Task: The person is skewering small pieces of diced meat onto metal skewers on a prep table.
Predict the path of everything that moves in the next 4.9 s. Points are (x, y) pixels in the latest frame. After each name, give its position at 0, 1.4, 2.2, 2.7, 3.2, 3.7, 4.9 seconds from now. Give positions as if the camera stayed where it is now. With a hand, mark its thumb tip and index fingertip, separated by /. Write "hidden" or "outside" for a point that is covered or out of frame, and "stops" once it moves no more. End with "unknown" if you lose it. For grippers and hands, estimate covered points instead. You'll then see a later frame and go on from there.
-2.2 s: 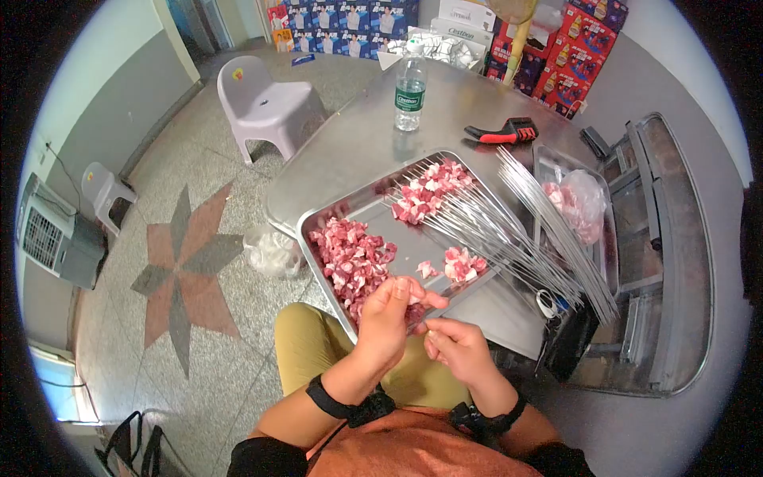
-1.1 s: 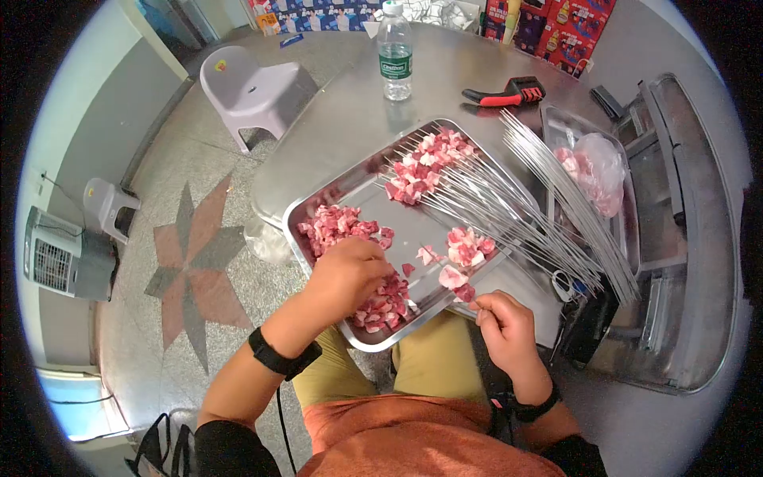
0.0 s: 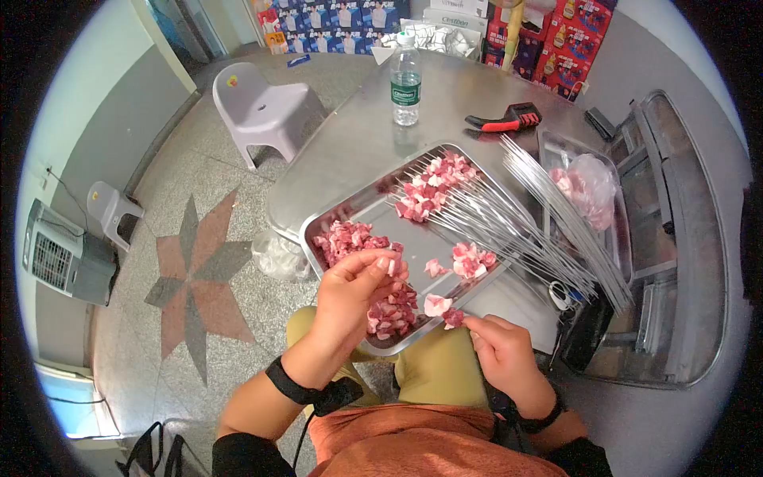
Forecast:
metal skewer: (465, 323) (462, 327) (451, 335) (445, 325) (441, 319) (441, 318) hidden
dark red meat piece: (453, 318) (450, 320) (440, 328) (434, 314) (417, 299) (412, 293) hidden
white fatty meat piece: (436, 305) (434, 307) (426, 314) (422, 301) (406, 284) (395, 278) hidden
marbled meat piece: (392, 266) (403, 275) (396, 283) (413, 288) (393, 272) hidden hidden
left hand: (384, 257)/(396, 254) (396, 263)/(405, 258) (391, 272)/(410, 278) (386, 267)/(412, 268) (400, 267)/(412, 266) (405, 282)/(412, 272) (335, 270)/(341, 258)
right hand: (479, 335)/(466, 317) (471, 339)/(462, 319) (461, 346)/(452, 329) (453, 335)/(446, 315) (456, 335)/(449, 315) (455, 332)/(446, 313) (582, 194)/(583, 195)

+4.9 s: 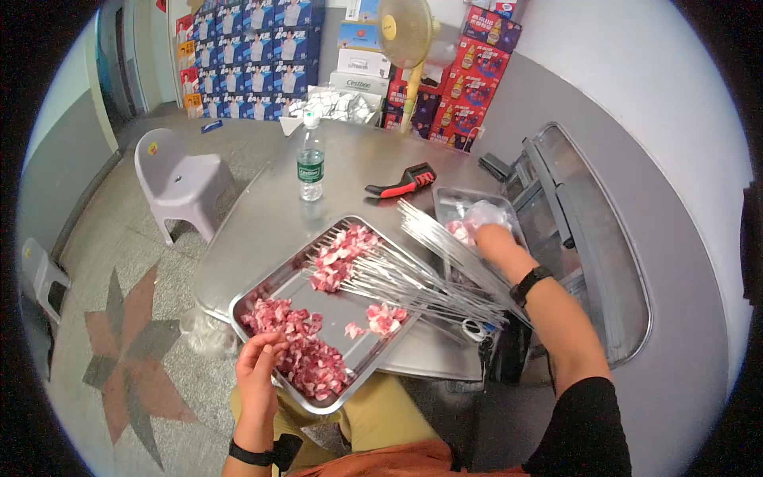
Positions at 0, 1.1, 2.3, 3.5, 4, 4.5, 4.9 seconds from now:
metal skewer: hidden hidden (450, 187) hidden (371, 413) (398, 428) (361, 426)
left hand: (268, 344)/(271, 333) (277, 356)/(284, 347) (285, 336)/(290, 328) (276, 378)/(277, 363) (169, 393)/(170, 363) unknown
right hand: (478, 239)/(480, 239) (476, 243)/(476, 240) (473, 192)/(473, 191) (472, 296)/(467, 288) (394, 434)/(387, 426) (446, 455)/(442, 455) (383, 446)/(374, 443)

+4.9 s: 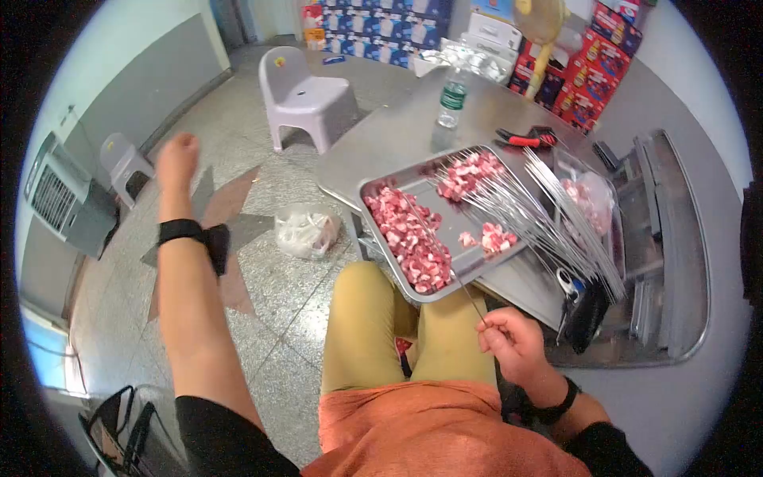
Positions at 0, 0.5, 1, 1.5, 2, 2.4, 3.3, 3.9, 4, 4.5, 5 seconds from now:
metal skewer: (472, 303) (368, 243) (431, 325) (467, 276) (481, 238) (496, 242) (466, 232) (435, 226) (444, 217) (456, 229) (468, 243)
red and white meat piece: hidden hidden hidden hidden hidden hidden (433, 197) (397, 189) (388, 190) (429, 218) (407, 203)
left hand: (194, 135)/(189, 134) (363, 222)/(366, 216) (419, 292)/(432, 287) (372, 215)/(374, 201) (385, 185)/(391, 176) (420, 206)/(428, 197) (426, 190)/(429, 189) (385, 184)/(391, 183) (377, 185)/(383, 185) (426, 206)/(434, 195) (395, 193)/(404, 184)
right hand: (485, 330)/(477, 325) (438, 277)/(427, 268) (461, 338)/(451, 335) (486, 296)/(475, 283) (503, 249)/(489, 245) (513, 256)/(502, 240) (487, 256)/(475, 225) (458, 247)/(442, 223) (468, 227)/(453, 207) (608, 187)/(594, 194) (582, 259)/(570, 260)

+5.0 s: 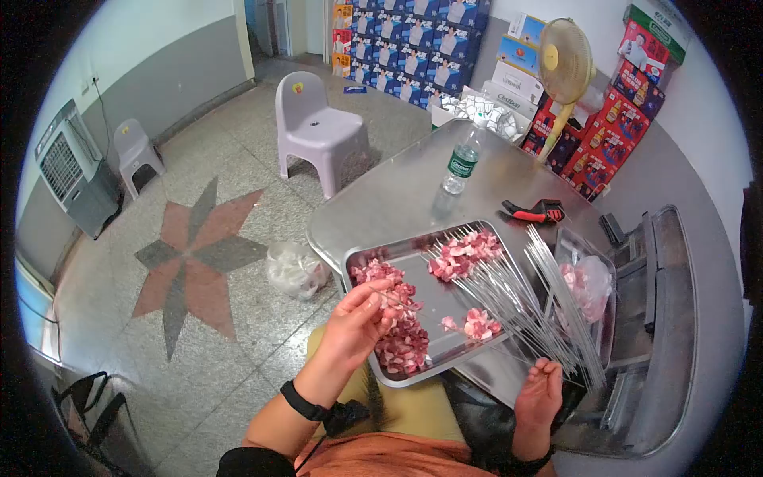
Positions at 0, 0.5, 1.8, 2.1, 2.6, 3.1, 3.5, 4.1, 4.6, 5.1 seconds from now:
metal skewer: (441, 351) (451, 368) (422, 343) (420, 338) (419, 337) (420, 336) (419, 342) (442, 340) (458, 349) (462, 352)
red and white meat piece: (385, 303) (414, 330) (397, 302) (398, 299) (393, 296) (398, 302) (398, 306) (429, 323) (446, 333) (449, 335)
left hand: (374, 292)/(385, 281) (414, 325)/(420, 334) (391, 295)/(395, 288) (394, 294)/(397, 287) (388, 291)/(391, 286) (393, 296)/(397, 287) (386, 293)/(402, 296) (371, 292)/(380, 284) (395, 321)/(395, 311) (390, 311)/(398, 302)
right hand: (561, 367)/(549, 367) (462, 387)/(464, 360) (436, 368)/(430, 340) (434, 359)/(428, 335) (433, 359)/(427, 333) (435, 353)/(427, 331) (429, 360)/(422, 335) (451, 356)/(445, 332) (468, 363)/(463, 347) (472, 363)/(467, 348)

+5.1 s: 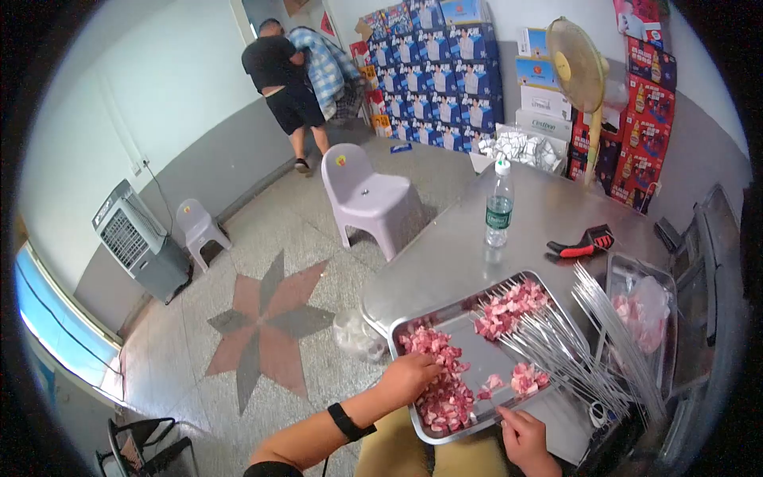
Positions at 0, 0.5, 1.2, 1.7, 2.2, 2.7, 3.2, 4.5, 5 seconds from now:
metal skewer: (496, 410) (504, 403) (499, 399) (499, 394) (481, 403) (490, 398) (494, 399) (492, 400) (484, 402)
red and white meat piece: (484, 395) (496, 388) (492, 386) (490, 383) (468, 390) (479, 384) (482, 386) (480, 387) (471, 389)
left hand: (430, 375)/(437, 366) (433, 403)/(440, 395) (435, 400)/(439, 397) (432, 383)/(429, 380) (428, 364)/(431, 362) (426, 376)/(431, 370) (440, 391)/(441, 387) (441, 394)/(446, 389) (422, 363)/(425, 364)
right hand: (507, 420)/(501, 407) (516, 415)/(512, 398) (511, 413)/(506, 396) (510, 411)/(504, 392) (492, 417)/(486, 398) (502, 414)/(495, 394) (505, 416)/(498, 396) (504, 416)/(498, 396) (496, 418)/(489, 398)

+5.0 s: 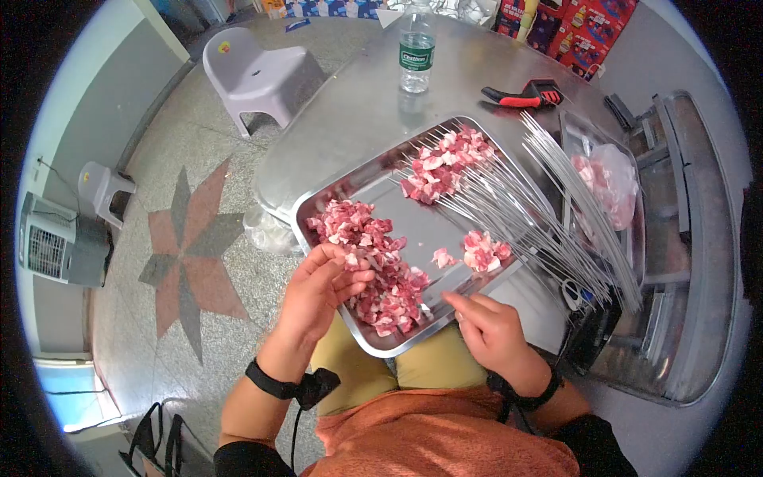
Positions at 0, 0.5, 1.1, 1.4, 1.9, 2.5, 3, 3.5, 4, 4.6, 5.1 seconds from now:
metal skewer: (441, 296) (421, 309) (416, 308) (414, 304) (418, 306) (420, 310) (415, 301) (415, 298) (463, 285) stops
red and white meat piece: (418, 280) (400, 294) (393, 291) (394, 287) (398, 290) (398, 291) (397, 285) (401, 283) (450, 271) (449, 278) (445, 278)
small pale meat piece: (353, 261) (359, 266) (359, 266) (365, 265) (370, 269) (364, 262) (370, 264) (386, 269) (443, 264) (442, 271) (438, 270)
left hand: (340, 255)/(346, 255) (349, 267)/(355, 252) (357, 265)/(357, 257) (366, 264)/(366, 257) (366, 264)/(379, 254) (358, 259)/(372, 255) (367, 260)/(382, 258) (372, 264)/(392, 262) (372, 310)/(379, 300) (389, 318)/(388, 313) (390, 325)/(391, 323)
right hand: (461, 317)/(447, 290) (445, 328)/(429, 302) (438, 332)/(423, 301) (434, 329)/(420, 297) (442, 329)/(425, 298) (440, 332)/(425, 302) (434, 322)/(417, 294) (434, 319)/(422, 290) (480, 306)/(469, 280) stops

